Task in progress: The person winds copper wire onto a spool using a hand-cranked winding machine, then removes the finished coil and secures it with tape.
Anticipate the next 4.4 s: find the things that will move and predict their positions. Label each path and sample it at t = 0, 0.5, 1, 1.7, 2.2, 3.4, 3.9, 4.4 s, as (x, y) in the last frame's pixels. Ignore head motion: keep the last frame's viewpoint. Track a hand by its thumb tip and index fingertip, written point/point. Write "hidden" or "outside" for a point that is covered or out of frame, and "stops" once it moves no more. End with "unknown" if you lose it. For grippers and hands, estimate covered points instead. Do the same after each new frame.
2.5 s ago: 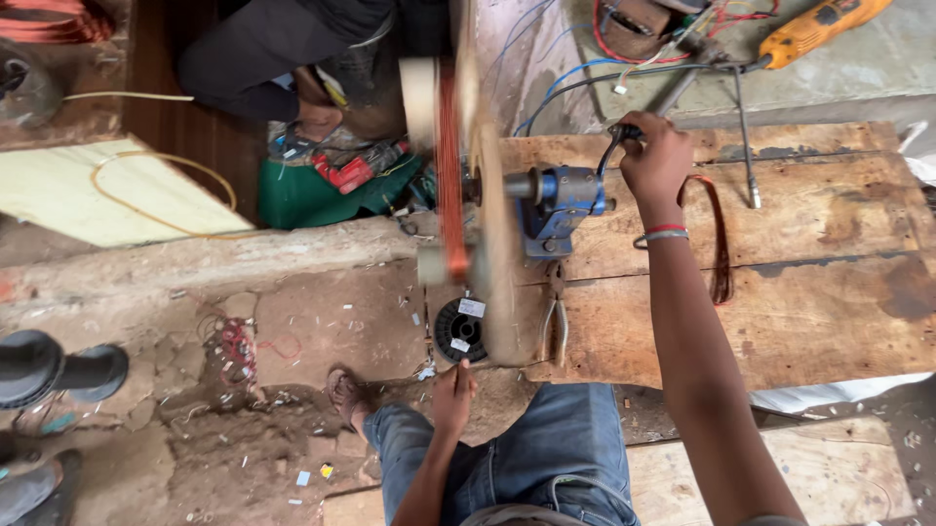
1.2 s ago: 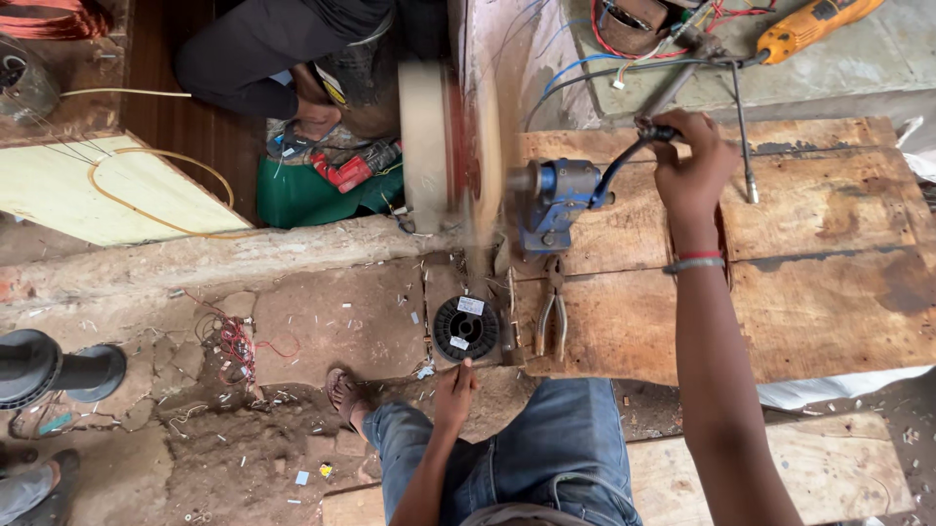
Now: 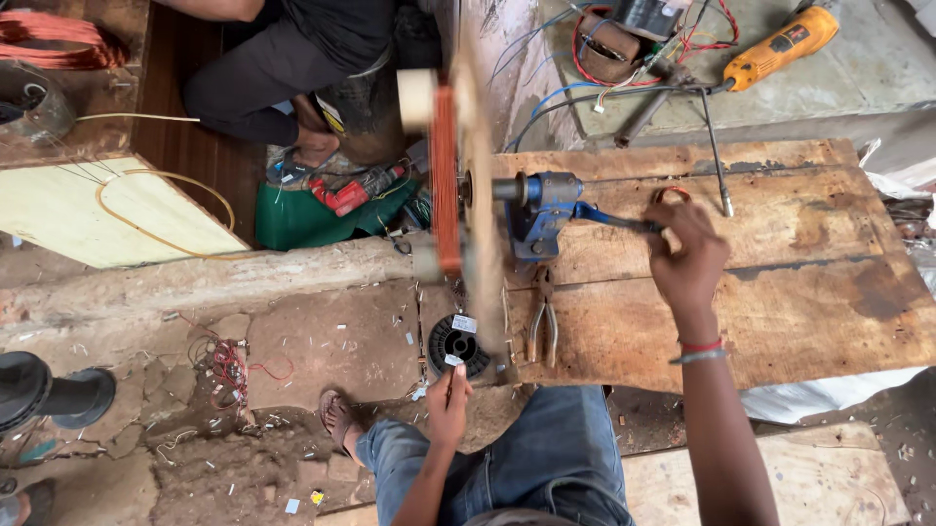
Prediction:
blue crank with black handle: (632, 224) (602, 148) (587, 250) (617, 165) (589, 204) hidden (600, 264) (600, 264)
wooden winding arm with two cylindrical pegs: (477, 190) (480, 209) (483, 197) (478, 203) (480, 203) (495, 214) (487, 182) hidden
copper wire coil: (446, 181) (465, 215) (472, 190) (454, 212) (450, 196) (462, 219) hidden hidden
left hand: (459, 369)/(466, 392) (457, 365)/(464, 388) (459, 369)/(468, 391) (449, 362)/(467, 378) (452, 338)/(460, 378) (473, 241)/(472, 213) (470, 166)/(460, 155) (442, 172)/(426, 148)
right hand: (656, 231)/(647, 215) (609, 152)/(603, 137) (596, 268)/(591, 262) (637, 159)/(631, 143) (577, 201)/(581, 189) (537, 221)/(527, 201) unknown

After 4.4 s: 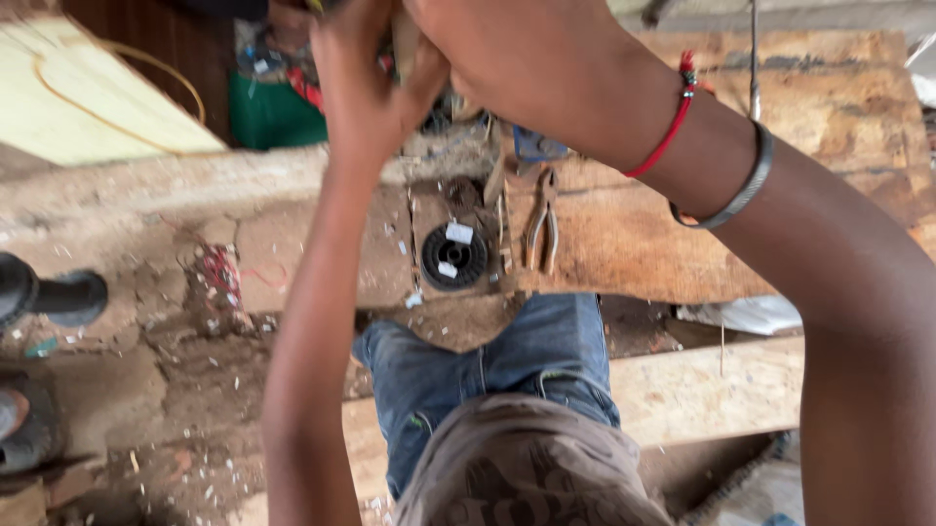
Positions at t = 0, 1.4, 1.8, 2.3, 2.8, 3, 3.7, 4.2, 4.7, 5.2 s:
wooden winding arm with two cylindrical pegs: hidden hidden (515, 120) (515, 120) (515, 120) (515, 120) (508, 131) (504, 55) (501, 37) (499, 42)
copper wire coil: hidden hidden (471, 122) (471, 122) (471, 122) (471, 122) (471, 122) (469, 32) (459, 22) (443, 38)
left hand: (440, 41)/(420, 5) (418, 82)/(423, 27) (431, 122)/(428, 101) (424, 162)/(424, 192) (449, 174)/(457, 175) (442, 140)/(450, 150) outside/(451, 60) outside outside outside
right hand: (461, 37)/(462, 25) (454, 70)/(455, 64) (586, 265)/(594, 250) (469, 427)/(457, 404) (559, 87)/(570, 89) (547, 144)/(540, 145) (426, 217)/(457, 155) (456, 164)/(453, 121) (470, 140)/(441, 133) (460, 163)/(441, 154)

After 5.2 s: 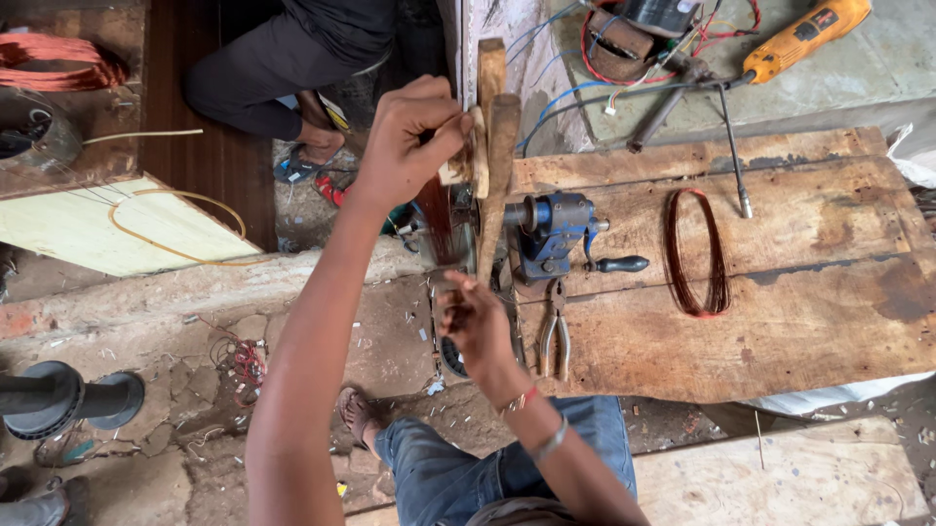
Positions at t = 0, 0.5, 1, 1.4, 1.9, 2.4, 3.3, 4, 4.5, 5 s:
wooden winding arm with two cylindrical pegs: (496, 175) (492, 176) (491, 180) (486, 200) stops
copper wire coil: (437, 212) (428, 197) (431, 210) (421, 198) (397, 346) (524, 464) (509, 465) (468, 466) (501, 448) (532, 461)
left hand: (473, 117)/(445, 137) (448, 91)/(456, 89) (464, 109)/(428, 137) (423, 92)/(421, 111) (318, 313)/(335, 342) (515, 414)/(511, 439) (498, 449)/(499, 445) (508, 447)/(510, 434) (519, 443)/(520, 434) (509, 432)/(515, 427)
right hand: (465, 283)/(448, 273) (424, 279)/(462, 190) (451, 281)/(435, 281) (434, 263)/(424, 259) (468, 345)/(466, 331) (529, 434)/(527, 444) (532, 458)/(522, 450) (542, 446)/(520, 432) (544, 433)/(543, 429) (533, 414)/(531, 414)

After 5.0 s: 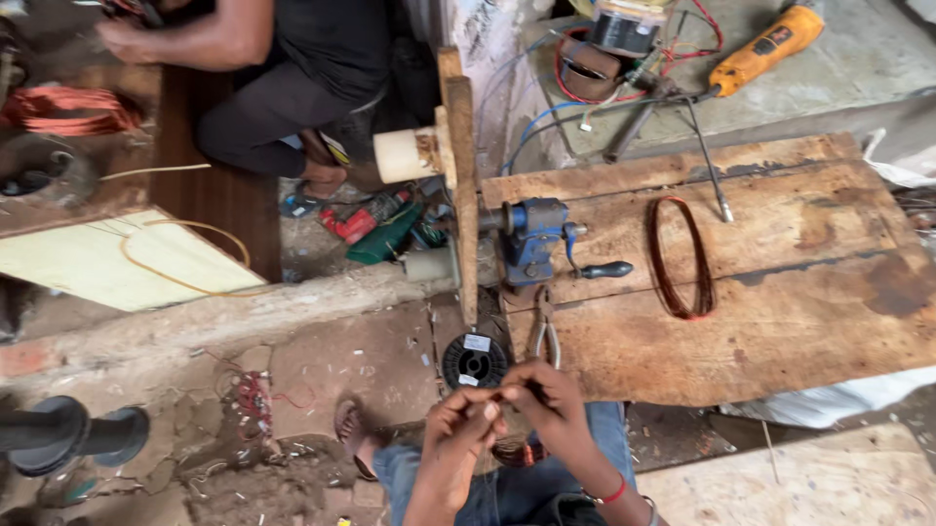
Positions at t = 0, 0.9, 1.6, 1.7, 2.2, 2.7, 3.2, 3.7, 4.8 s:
wooden winding arm with two cylindrical pegs: (464, 197) (464, 197) (464, 197) (464, 197) (464, 197) (464, 197) (464, 197) (461, 200) (466, 229)
copper wire coil: (512, 438) (490, 468) (468, 464) (461, 478) (439, 435) (544, 440) (681, 261) (673, 254) (673, 254)
left hand: (489, 410)/(495, 406) (460, 427)/(469, 408) (452, 446)/(462, 441) (450, 448)/(459, 441) (414, 444)/(413, 437) (403, 419)/(382, 370) (431, 282)/(302, 195) (464, 262)/(440, 246) (444, 353)/(462, 373)
right hand: (509, 390)/(508, 391) (488, 423)/(488, 417) (471, 425)/(467, 443) (471, 444)/(476, 453) (481, 453)/(487, 440) (673, 422)/(681, 414) (635, 282)/(644, 253) (564, 262)/(567, 270) (564, 274)/(575, 240)

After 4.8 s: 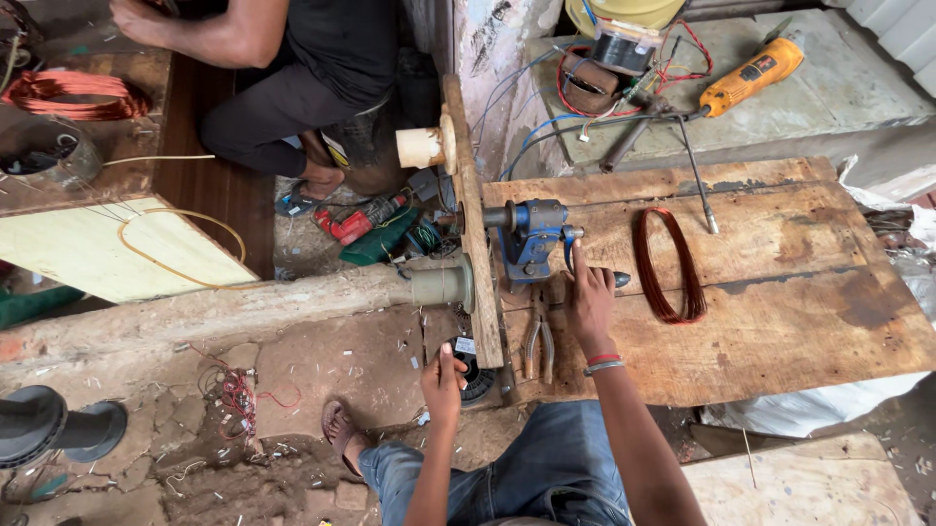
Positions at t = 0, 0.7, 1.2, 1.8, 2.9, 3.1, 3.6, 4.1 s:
blue crank with black handle: (579, 273) (579, 282) (587, 277) (598, 258) (585, 189) (578, 183) (569, 162) (568, 159)
wooden winding arm with two cylindrical pegs: (472, 226) (468, 233) (493, 235) (487, 238) (467, 200) (483, 190) (480, 192) (504, 216)
left hand: (445, 349)/(462, 369) (451, 375)/(463, 402) (451, 373)/(460, 407) (447, 367)/(456, 401) (442, 370)/(464, 387) (450, 373)/(461, 395) (449, 374)/(457, 402) (451, 373)/(459, 404)
right hand: (567, 274)/(580, 241) (577, 286)/(572, 243) (589, 281)/(578, 234) (590, 273)/(575, 228) (614, 144)/(613, 158) (606, 146)/(609, 154) (577, 143)/(590, 117) (576, 195)/(581, 145)

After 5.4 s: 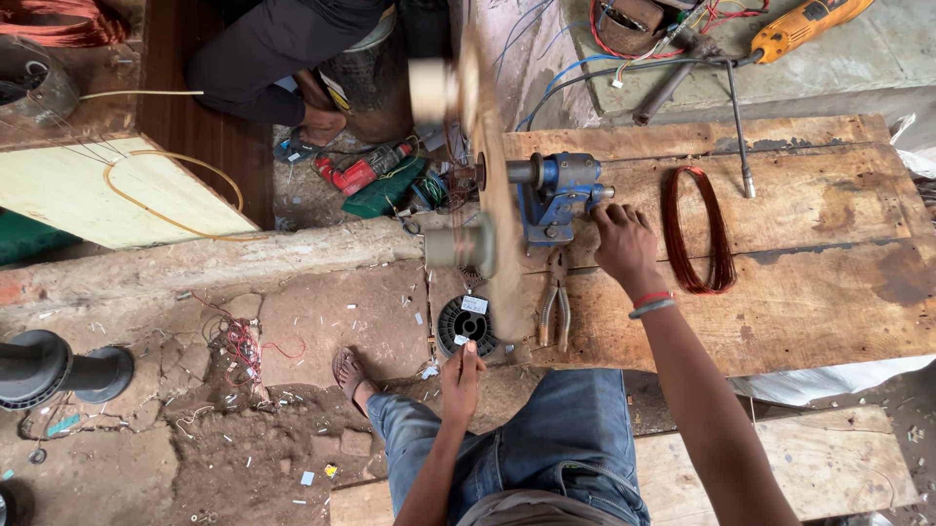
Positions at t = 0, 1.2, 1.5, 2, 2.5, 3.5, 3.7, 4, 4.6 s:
blue crank with black handle: (600, 209) (639, 226) (649, 200) (641, 149) (622, 121) (607, 195) (598, 210) (599, 245) (613, 251)
wooden winding arm with two cylindrical pegs: (493, 183) (491, 173) (514, 201) (495, 159) (494, 185) (493, 158) (488, 176) (489, 179) (489, 148)
copper wire coil: (462, 190) (455, 167) (466, 194) (459, 173) (465, 206) (460, 176) (452, 165) (454, 164) (456, 132)
right hand: (611, 234)/(597, 212) (672, 233)/(655, 220) (682, 208)/(666, 185) (670, 152)/(661, 126) (648, 149)/(642, 93) (604, 224)/(600, 192) (594, 241)/(599, 207) (612, 263)/(613, 251) (613, 262)/(622, 246)

